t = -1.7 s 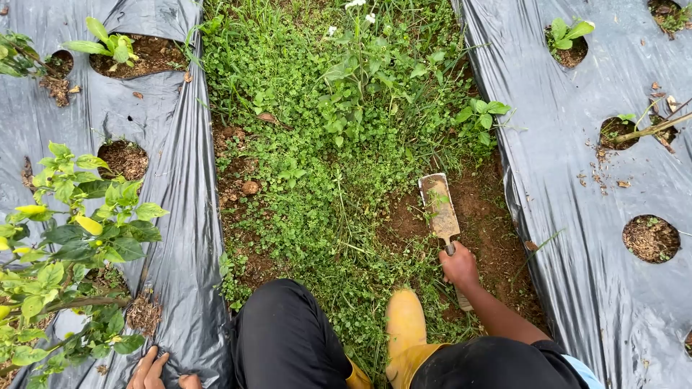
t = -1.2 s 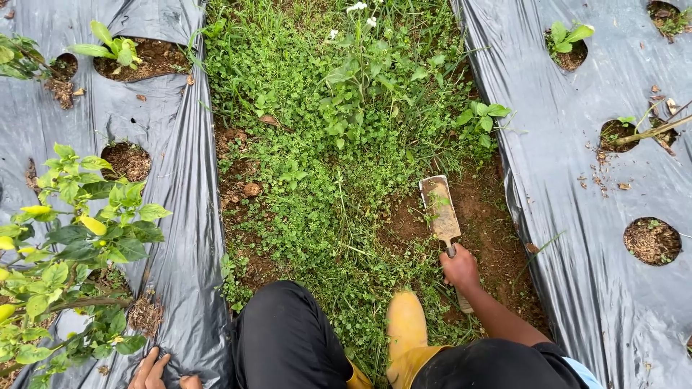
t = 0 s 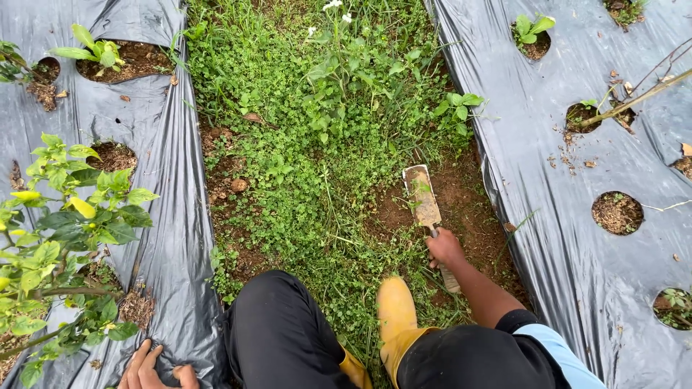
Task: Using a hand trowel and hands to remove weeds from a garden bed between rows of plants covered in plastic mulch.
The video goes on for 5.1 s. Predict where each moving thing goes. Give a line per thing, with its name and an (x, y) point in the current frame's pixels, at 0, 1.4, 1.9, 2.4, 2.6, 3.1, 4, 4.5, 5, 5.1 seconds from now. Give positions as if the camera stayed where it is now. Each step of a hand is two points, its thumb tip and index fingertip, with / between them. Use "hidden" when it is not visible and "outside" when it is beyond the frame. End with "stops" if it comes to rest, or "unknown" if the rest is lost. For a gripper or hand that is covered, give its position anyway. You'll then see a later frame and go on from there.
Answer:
metal hand trowel: (428, 214) (455, 180) (425, 189) (423, 191) (441, 188) (468, 179) (461, 175) (461, 155) (474, 176) (482, 158)
broad-leafed weed seedling: (457, 106) (457, 106) (457, 106) (457, 106) (457, 106) (457, 106) (448, 99) (437, 107) (425, 123) (425, 123)
right hand: (431, 242)/(429, 245) (453, 208)/(454, 208) (433, 214)/(435, 210) (427, 217)/(431, 212) (439, 212)/(441, 218) (465, 198)/(461, 205) (449, 199)/(451, 200) (448, 176)/(453, 179) (459, 199)/(461, 204) (466, 182)/(469, 186)

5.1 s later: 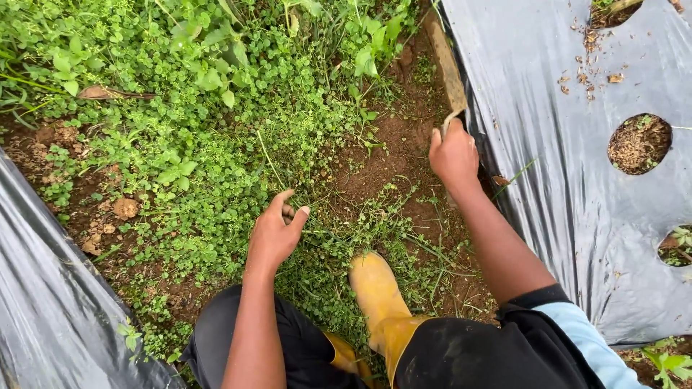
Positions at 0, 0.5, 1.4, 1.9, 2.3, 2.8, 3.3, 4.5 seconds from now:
metal hand trowel: (455, 94) (437, 93) (448, 111) (430, 110) (421, 133) (409, 151) (417, 148) (387, 151)
broad-leafed weed seedling: (376, 43) (376, 43) (376, 43) (376, 43) (376, 43) (376, 43) (376, 43) (353, 92)
left hand: (306, 212)/(292, 194) (302, 213)/(292, 196) (292, 214)/(295, 198) (263, 201)/(273, 185) (248, 197)/(254, 183) (255, 200)/(241, 188) (302, 214)/(269, 195) (282, 202)/(261, 186)
right hand: (437, 133)/(441, 136) (420, 136)/(429, 136) (422, 148)/(425, 153) (413, 148)/(412, 150) (410, 169)/(410, 174) (405, 186)/(404, 189) (421, 182)/(420, 186) (394, 178)/(396, 182)

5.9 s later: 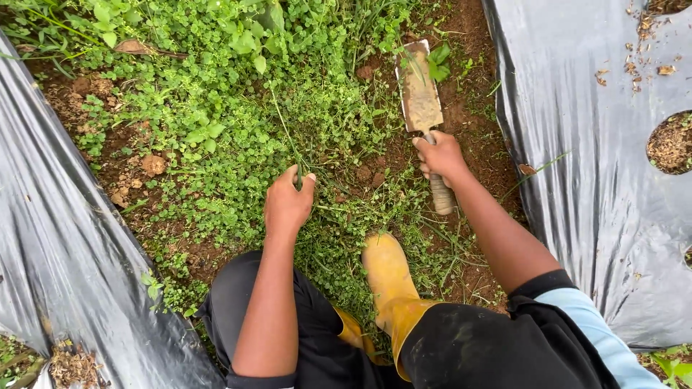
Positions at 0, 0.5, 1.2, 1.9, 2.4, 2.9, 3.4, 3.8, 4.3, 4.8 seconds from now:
metal hand trowel: (424, 112) (412, 126) (401, 141) (454, 150) (412, 147) (417, 177) (449, 173) (445, 195) stops
broad-leafed weed seedling: (436, 63) (426, 62) (413, 73) (411, 71) (383, 102) (370, 140) (378, 136) stops
left hand: (313, 180)/(299, 171) (308, 173)/(315, 175) (298, 165)/(305, 177) (296, 167)/(296, 155) (298, 168)/(295, 153) (312, 172)/(299, 153) (313, 174)/(299, 154) (313, 174)/(300, 155) (315, 173)/(300, 151) (352, 187)/(338, 156)
right hand: (419, 147)/(417, 151) (408, 166)/(412, 172) (405, 178)/(412, 182) (446, 189)/(452, 190) (417, 184)/(422, 185) (428, 212)/(435, 213) (452, 215)/(458, 210) (448, 191)/(453, 192) (372, 100)/(367, 82) (376, 181)/(370, 161)

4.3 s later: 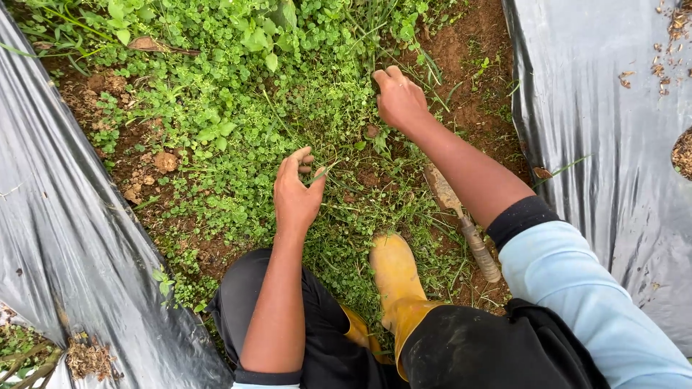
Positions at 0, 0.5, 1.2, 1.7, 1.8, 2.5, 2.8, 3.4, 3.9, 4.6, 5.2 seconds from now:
small brown soil clod: hidden (376, 174) (370, 201) (368, 194) (366, 190) (358, 190) (358, 191) (353, 201) (355, 199) (366, 205) (371, 204)
left hand: (323, 172)/(309, 149) (361, 188)/(347, 156) (371, 213)/(371, 187) (369, 211)/(371, 183) (365, 203)/(369, 177) (359, 197)/(364, 177) (360, 199)/(366, 179) (367, 211)/(371, 193) (351, 207)/(367, 190) (372, 204)/(371, 201) (366, 204)/(368, 201)
right hand: (383, 98)/(378, 80) (385, 182)/(380, 162) (378, 204)/(376, 190) (386, 198)/(384, 186) (389, 195)/(383, 182) (394, 199)/(381, 188) (389, 201)/(380, 191) (382, 206)/(374, 197) (384, 213)/(377, 207) (374, 210)/(373, 211) (374, 213)/(374, 203)

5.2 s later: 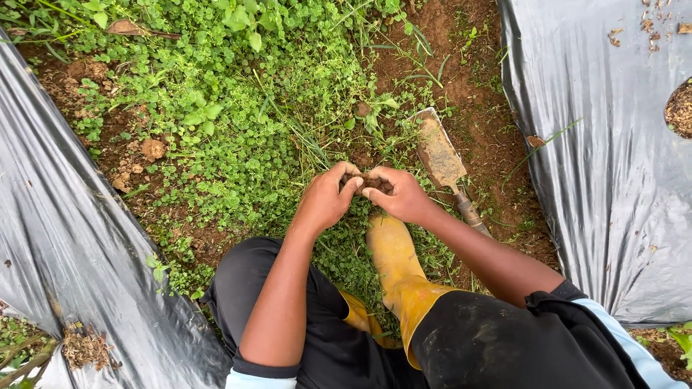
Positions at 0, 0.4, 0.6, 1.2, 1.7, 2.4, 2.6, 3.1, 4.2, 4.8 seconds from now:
metal hand trowel: (448, 170) (448, 170) (448, 170) (448, 170) (448, 170) (448, 170) (448, 170) (447, 169) (443, 171) (457, 97)
long grass stalk: (298, 132) (298, 132) (298, 132) (298, 132) (298, 132) (298, 132) (298, 132) (298, 132) (291, 154) (302, 212)
left hand: (357, 181)/(360, 178) (353, 184)/(359, 180) (359, 183)/(361, 174) (351, 178)/(354, 181) (360, 189)/(361, 180) (360, 188)/(360, 181) (344, 174)/(343, 170) (300, 159)/(298, 162) (280, 165)/(286, 180) (308, 167)/(303, 192)
right hand: (367, 192)/(366, 182) (364, 192)/(363, 186) (364, 192)/(363, 183) (360, 198)/(361, 189) (366, 196)/(365, 189) (377, 189)/(373, 188) (402, 182)/(396, 173) (463, 215)/(475, 203) (459, 206)/(465, 214) (452, 143)/(460, 135)

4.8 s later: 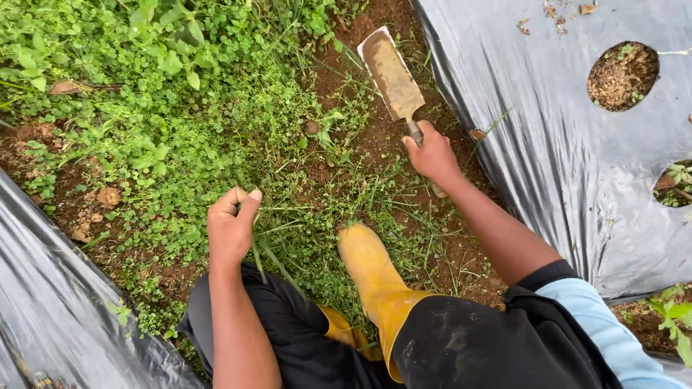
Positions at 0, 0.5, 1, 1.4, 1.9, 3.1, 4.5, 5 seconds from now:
metal hand trowel: (404, 99) (391, 128) (344, 129) (345, 122) (341, 126) (388, 196) (386, 106) (356, 92)
broad-leafed weed seedling: (325, 125) (338, 120) (325, 138) (323, 144) (324, 148) (326, 162) stops
long grass stalk: (255, 236) (239, 239) (236, 208) (221, 192) (179, 130) (305, 151) stops
left hand: (254, 191)/(251, 216) (218, 179)/(226, 180) (205, 179)/(203, 163) (179, 182)/(169, 165) (183, 177)/(141, 175) (263, 175)/(247, 160) (295, 209)/(293, 198) (254, 170)/(250, 158)
right hand: (402, 145)/(411, 137) (398, 178)/(403, 169) (361, 168)/(364, 161) (365, 172)/(363, 165) (373, 167)/(370, 158) (415, 230)/(411, 224) (391, 156)/(389, 147) (364, 133)/(368, 137)

